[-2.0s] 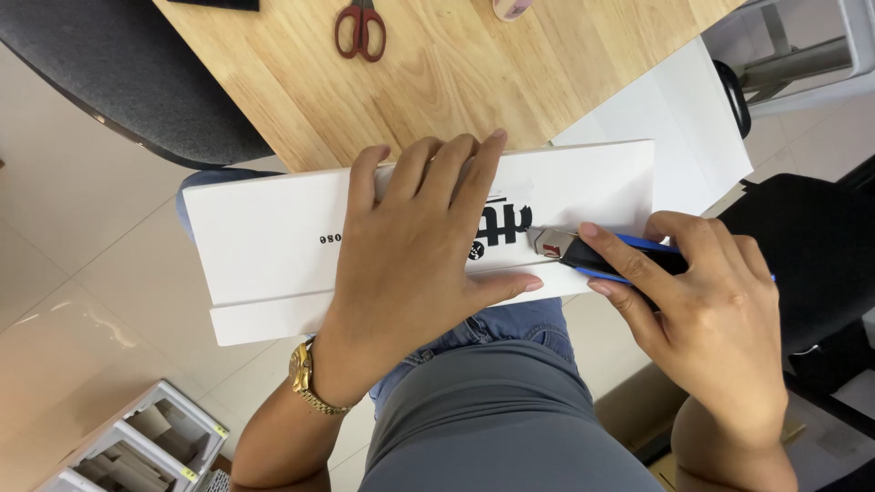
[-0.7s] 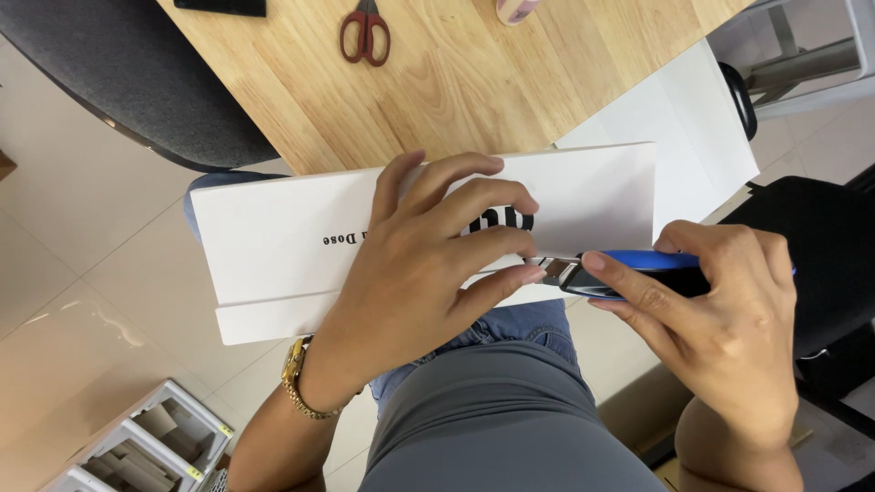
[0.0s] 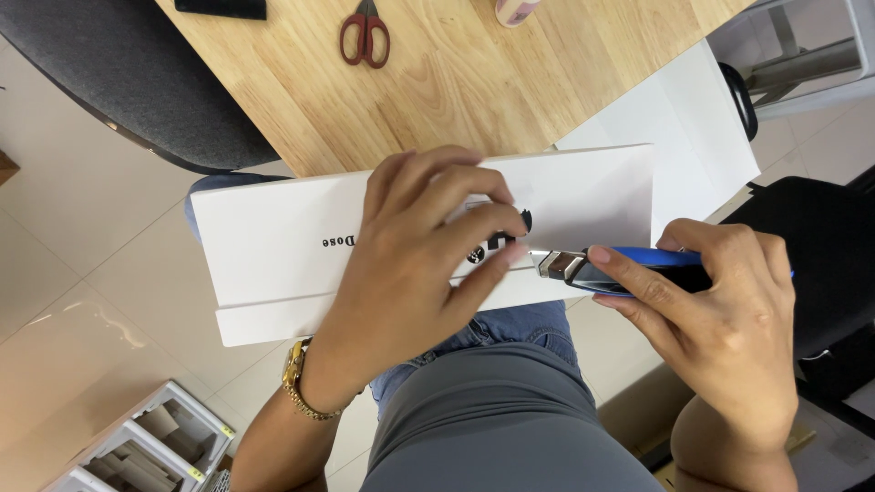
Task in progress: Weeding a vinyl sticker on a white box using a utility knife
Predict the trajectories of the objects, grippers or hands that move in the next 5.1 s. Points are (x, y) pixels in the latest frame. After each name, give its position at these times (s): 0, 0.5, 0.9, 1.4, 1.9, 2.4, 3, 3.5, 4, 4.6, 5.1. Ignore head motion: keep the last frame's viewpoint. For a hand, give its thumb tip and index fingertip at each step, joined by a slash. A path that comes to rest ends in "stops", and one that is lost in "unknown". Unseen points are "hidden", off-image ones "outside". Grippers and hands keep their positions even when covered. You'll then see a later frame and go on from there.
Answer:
blue and black utility knife: (649, 269) (655, 280) (654, 279) (652, 282) (651, 286) (663, 307) (663, 306) (668, 299) stops
left hand: (526, 243)/(515, 230) (532, 263)/(535, 267) (532, 263)/(530, 266) (532, 261)/(524, 262) (501, 230)/(522, 232) (535, 303)/(533, 309) (529, 297)/(532, 306) (513, 281)/(523, 284) (530, 290)/(536, 300) (511, 278)/(521, 294) (540, 284)/(539, 293)
right hand: (604, 289)/(599, 245) (608, 303)/(603, 262) (607, 304)/(602, 260) (607, 305)/(599, 264) (604, 308)/(594, 268) (608, 299)/(614, 295) (611, 284)/(610, 295) (620, 289)/(621, 283) (614, 292)/(616, 283) (616, 281)/(620, 276) (616, 283)/(620, 279)

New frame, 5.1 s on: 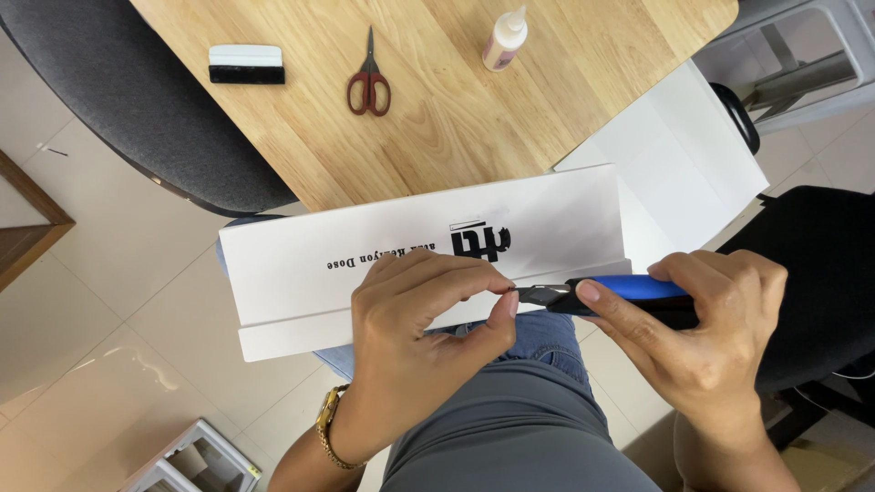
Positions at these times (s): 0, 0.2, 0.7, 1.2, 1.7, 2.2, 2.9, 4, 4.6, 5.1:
blue and black utility knife: (637, 298) (634, 298) (632, 296) (660, 276) (625, 266) stops
white box with black vinyl logo: (428, 261) (428, 261) (428, 261) (428, 261) (428, 261) (428, 261) (428, 261) (428, 261) (428, 261) (415, 274)
left hand: (508, 288)/(504, 294) (497, 291)/(500, 297) (489, 294)/(498, 300) (343, 235)/(359, 257) (157, 189)/(157, 242) (184, 205)/(190, 224) (341, 190)/(345, 199) (423, 230)/(426, 230) (309, 207)/(224, 149) (518, 319)/(484, 179)
right hand: (591, 289)/(589, 283) (589, 292)/(586, 286) (589, 289)/(585, 281) (608, 294)/(616, 247) (584, 287)/(569, 244) stops

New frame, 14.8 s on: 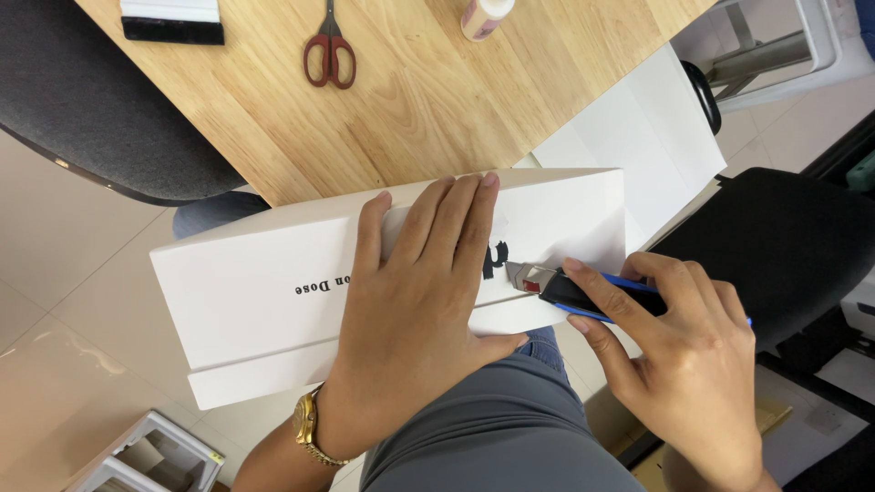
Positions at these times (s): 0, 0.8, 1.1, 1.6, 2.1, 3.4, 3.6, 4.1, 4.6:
blue and black utility knife: (622, 298) (619, 303) (621, 303) (624, 298) (623, 299) (624, 293) (624, 293) (638, 287) (656, 311)
left hand: (522, 335)/(488, 177) (523, 337)/(487, 178) (523, 337)/(487, 178) (522, 336)/(487, 175) (523, 335)/(487, 175) (521, 335)/(488, 175) (522, 335)/(487, 175) (523, 334)/(487, 176) (556, 333)/(515, 236)
right hand: (581, 313)/(578, 263) (574, 309)/(578, 264) (577, 311)/(581, 265) (581, 312)/(578, 264) (576, 308)/(578, 262) (581, 307)/(575, 261) (579, 307)/(575, 258) (593, 299)/(594, 252) (605, 324)/(611, 287)

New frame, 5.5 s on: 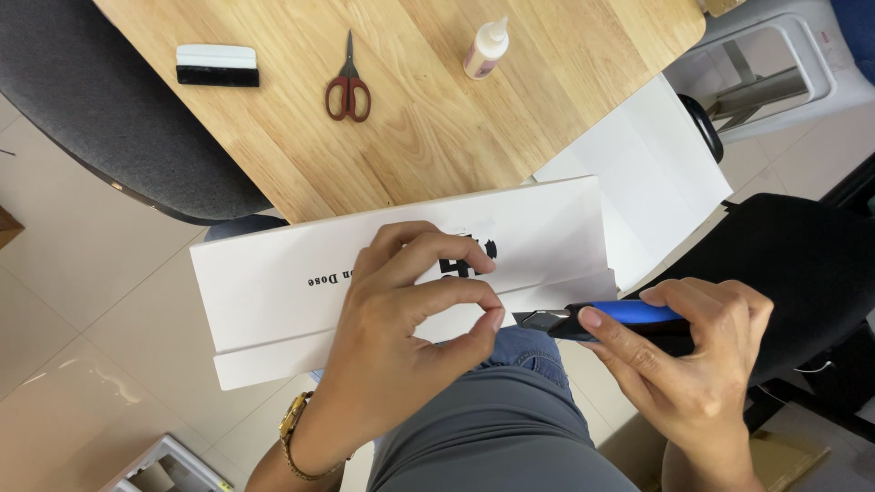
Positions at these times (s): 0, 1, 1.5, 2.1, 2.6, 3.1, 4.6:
blue and black utility knife: (634, 324) (664, 306) (701, 292) (649, 247) (632, 223) (615, 237) (616, 256)
white box with black vinyl logo: (407, 280) (422, 285) (422, 285) (422, 285) (424, 254) (404, 265) (404, 263)
left hand: (494, 305)/(495, 313) (80, 329)/(67, 349) unknown
right hand: (591, 326)/(588, 309) (677, 308)/(644, 309) (725, 320)/(680, 247) (586, 279)/(562, 234) (584, 255)/(550, 221) (579, 267)/(547, 234) (574, 286)/(563, 251)

